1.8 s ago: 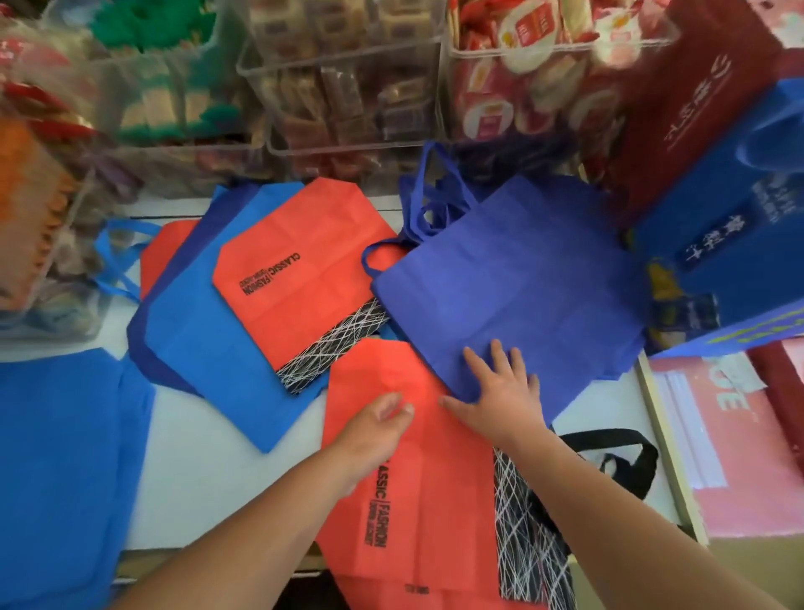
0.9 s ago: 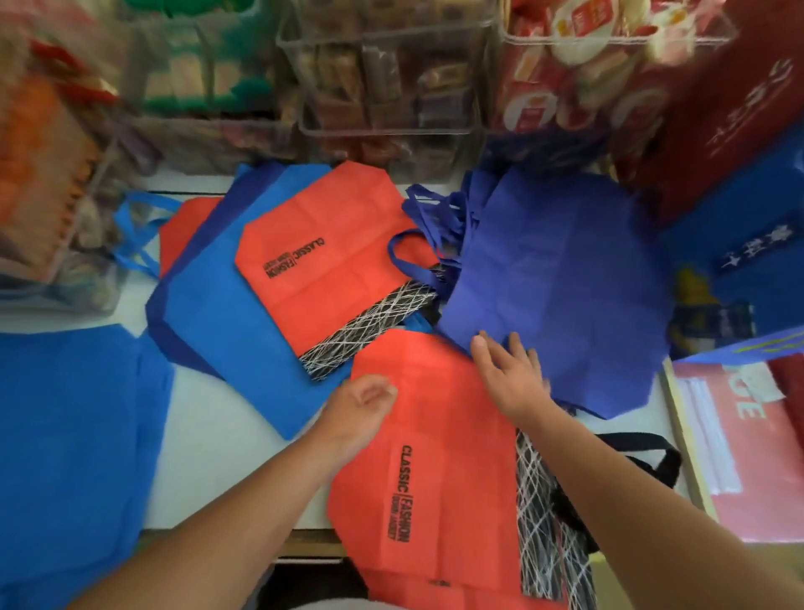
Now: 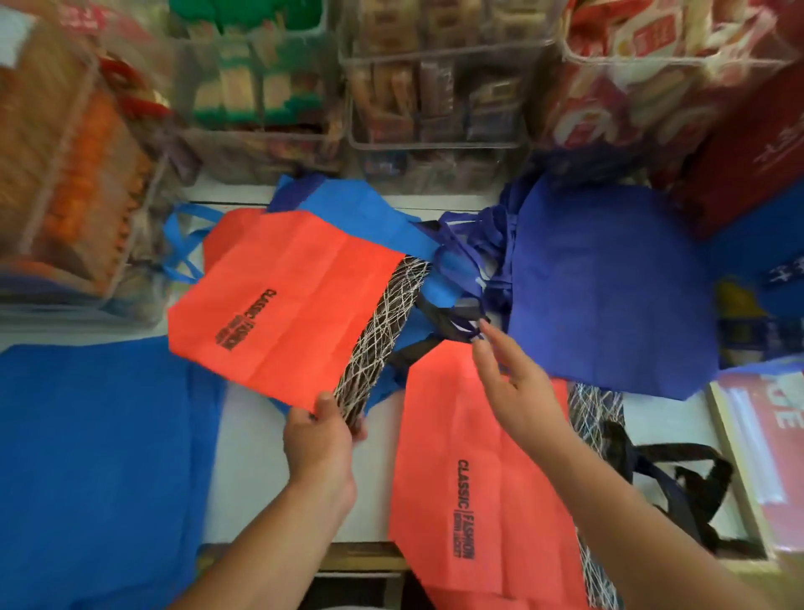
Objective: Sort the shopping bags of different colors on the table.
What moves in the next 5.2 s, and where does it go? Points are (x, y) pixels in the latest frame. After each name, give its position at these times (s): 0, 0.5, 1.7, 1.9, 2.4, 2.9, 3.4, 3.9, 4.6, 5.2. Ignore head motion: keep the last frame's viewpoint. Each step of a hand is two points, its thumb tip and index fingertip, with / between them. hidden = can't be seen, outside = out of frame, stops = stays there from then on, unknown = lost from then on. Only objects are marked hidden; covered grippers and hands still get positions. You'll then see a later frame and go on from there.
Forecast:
purple shopping bag: (295, 192) (295, 192) (295, 192) (295, 192) (295, 192) (295, 192) (295, 192) (295, 192) (334, 334) (363, 370)
red bag with black trim: (301, 312) (372, 388) (514, 475) stops
blue shopping bag: (364, 220) (364, 220) (319, 319) (317, 306) (202, 396) (103, 454) (26, 471) stops
left hand: (324, 397)/(332, 407) (346, 481)/(346, 504) (314, 428)/(311, 431) (304, 405)/(307, 414) (143, 531)/(130, 568) outside (62, 543)/(46, 515) (310, 424)/(309, 425) (365, 425)/(343, 425) (322, 456)/(277, 443)
right hand: (475, 348)/(476, 324) (463, 425)/(472, 369) (410, 473)/(413, 443) (411, 473)/(421, 443) (280, 470)/(289, 434) (187, 495)/(219, 449) (125, 517)/(155, 486) (399, 465)/(400, 435) (405, 374)/(429, 339) (463, 412)/(451, 376)

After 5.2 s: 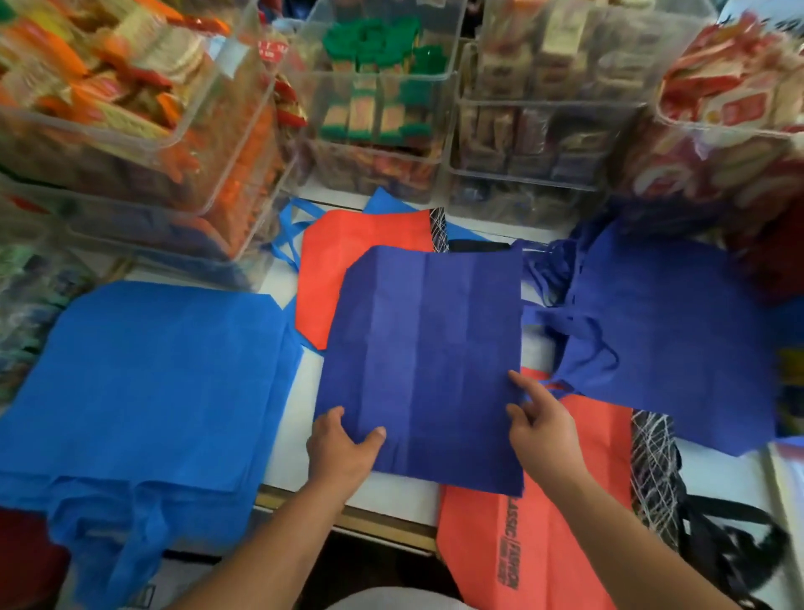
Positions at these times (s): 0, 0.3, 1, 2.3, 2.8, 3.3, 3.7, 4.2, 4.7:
purple shopping bag: (427, 362) (426, 370) (652, 346) (638, 307) stops
red bag with black trim: (352, 252) (352, 252) (352, 252) (378, 280) (378, 270) (499, 445) (519, 470) (505, 457) (505, 457)
blue shopping bag: (387, 204) (387, 204) (387, 204) (387, 204) (387, 204) (387, 204) (387, 204) (392, 287) (396, 287)
left hand: (382, 427)/(342, 410) (371, 434)/(334, 409) (541, 409)/(514, 378) (326, 354)/(314, 330) (313, 343)/(307, 327) (424, 466)/(418, 435) (410, 447)/(403, 429) (410, 400)/(377, 367) (387, 364)/(377, 368)
right hand: (517, 412)/(510, 378) (479, 422)/(486, 380) (649, 413)/(684, 425) (423, 324)/(445, 312) (438, 292)/(433, 268) (596, 539)/(606, 493) (446, 480)/(457, 441) (414, 394)/(433, 379) (437, 382)/(452, 369)

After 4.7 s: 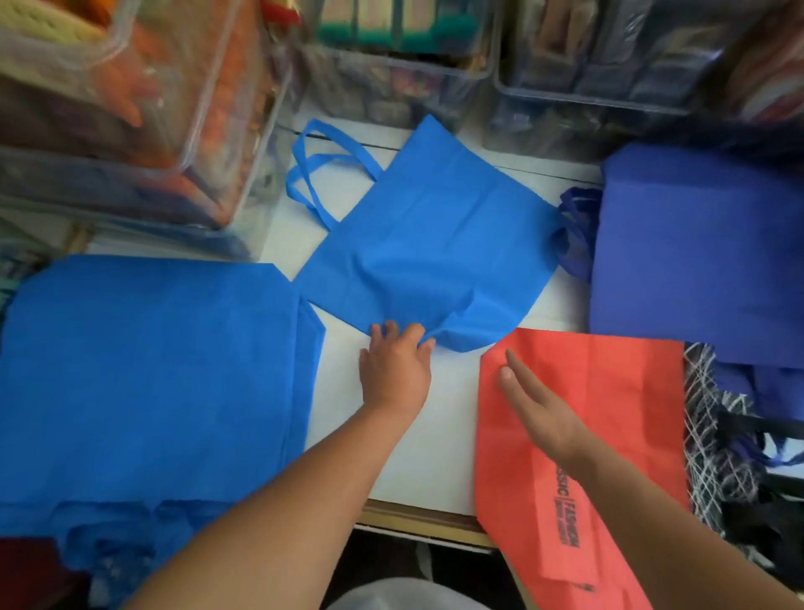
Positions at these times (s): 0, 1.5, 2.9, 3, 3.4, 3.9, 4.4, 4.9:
red bag with black trim: hidden hidden (613, 604) outside (513, 532) (377, 421) (353, 409) (334, 399)
red bag with black trim: (590, 453) (590, 453) (620, 458) (620, 462) (503, 442) (371, 268) (361, 299) (374, 289)
blue shopping bag: (427, 245) (186, 374) (157, 371) stops
left hand: (428, 344)/(416, 349) (145, 524)/(132, 486) (565, 519)/(531, 483) (550, 530)/(536, 490) (398, 499)/(396, 460) (285, 341)/(249, 269) (396, 379)/(376, 340) (482, 434)/(446, 356)
right hand: (501, 373)/(508, 348) (252, 449)/(280, 416) (717, 524)/(751, 475) (719, 532)/(767, 472) (616, 546)/(682, 481) (462, 320)/(493, 246) (540, 362)/(562, 317) (618, 385)/(645, 351)

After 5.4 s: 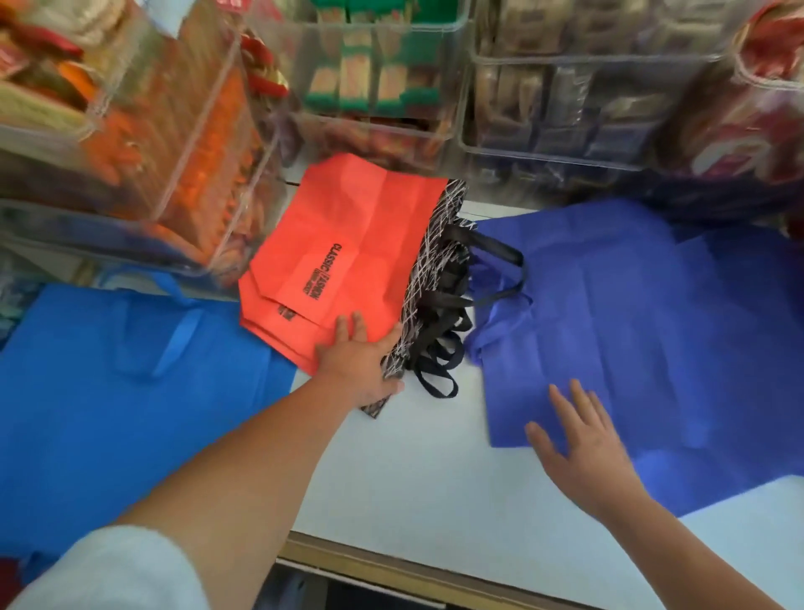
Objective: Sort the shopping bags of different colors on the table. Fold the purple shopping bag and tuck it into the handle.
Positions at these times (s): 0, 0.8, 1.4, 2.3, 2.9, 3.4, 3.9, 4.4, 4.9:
purple shopping bag: (722, 377) (722, 377) (737, 365) (629, 331) stops
purple shopping bag: (590, 321) (590, 321) (590, 321) (575, 332) (578, 440) (647, 515) (655, 571) (598, 516) (588, 501)
red bag with black trim: (276, 321) (311, 342) stops
left hand: (404, 381)/(400, 320) (543, 452)/(512, 402) (540, 461)/(507, 420) (559, 489)/(538, 440) outside/(634, 534) outside (585, 608)/outside (571, 579)/(572, 516) (549, 562)/(558, 502)
right hand: (532, 428)/(553, 385) (661, 503)/(678, 473) (721, 436)/(718, 421) (669, 388)/(684, 361) outside/(666, 575) outside/(731, 602) outside (758, 517)/(753, 527) (635, 561)/(633, 504)

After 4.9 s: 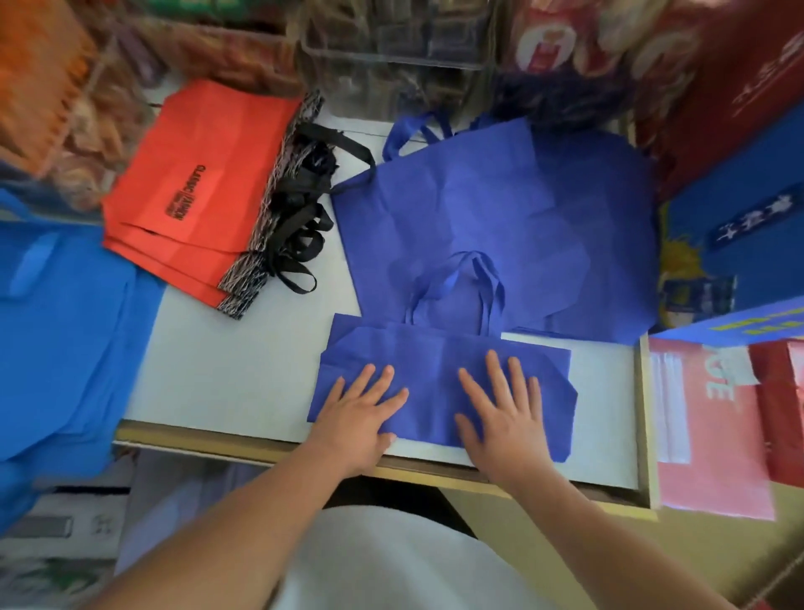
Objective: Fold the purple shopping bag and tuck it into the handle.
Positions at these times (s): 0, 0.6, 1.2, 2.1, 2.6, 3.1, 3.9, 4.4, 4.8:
purple shopping bag: (442, 384) (440, 382) (444, 390) (435, 366) (401, 315) (398, 309) (403, 338) (408, 332) (399, 332)
left hand: (393, 429)/(406, 383) (371, 431)/(384, 407) (358, 385)/(362, 357) (360, 419)/(363, 398) (378, 410)/(369, 369) (390, 417)/(371, 375) (385, 380)/(383, 356) (392, 339)/(382, 348) (400, 395)/(407, 357)
right hand: (462, 419)/(468, 377) (458, 418)/(458, 383) (522, 386)/(535, 385) (518, 327)/(538, 323) (404, 340)/(419, 290) (389, 386)/(387, 349) (417, 369)/(401, 367) (413, 310)/(432, 267) (412, 299)/(423, 284)

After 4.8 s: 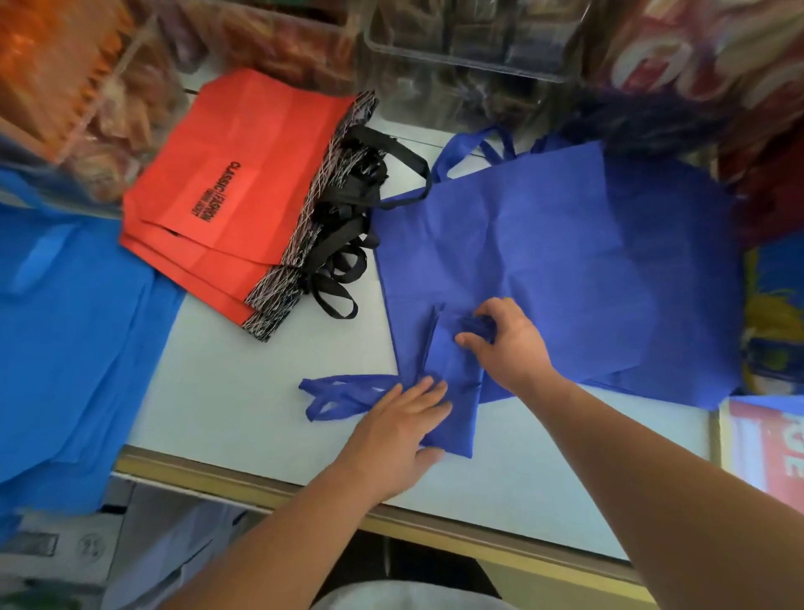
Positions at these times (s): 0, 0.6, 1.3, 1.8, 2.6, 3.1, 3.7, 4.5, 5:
purple shopping bag: (452, 377) (442, 376) (438, 386) (445, 387) (541, 477) (550, 484) (529, 473) (527, 460) (525, 459)
left hand: (443, 447)/(453, 402) (433, 417)/(441, 404) (430, 404)/(431, 361) (421, 402)/(426, 357) (538, 452)/(537, 428) (478, 517)/(460, 511) (441, 420)/(429, 447) (423, 472)/(433, 453) (437, 481)/(437, 471)
right hand: (462, 335)/(476, 319) (457, 348)/(460, 325) (451, 372)/(457, 355) (448, 356)/(465, 350) (543, 478)/(543, 431) (536, 477)/(544, 426) (500, 461)/(525, 416) (485, 435)/(523, 392) (484, 440)/(520, 390)

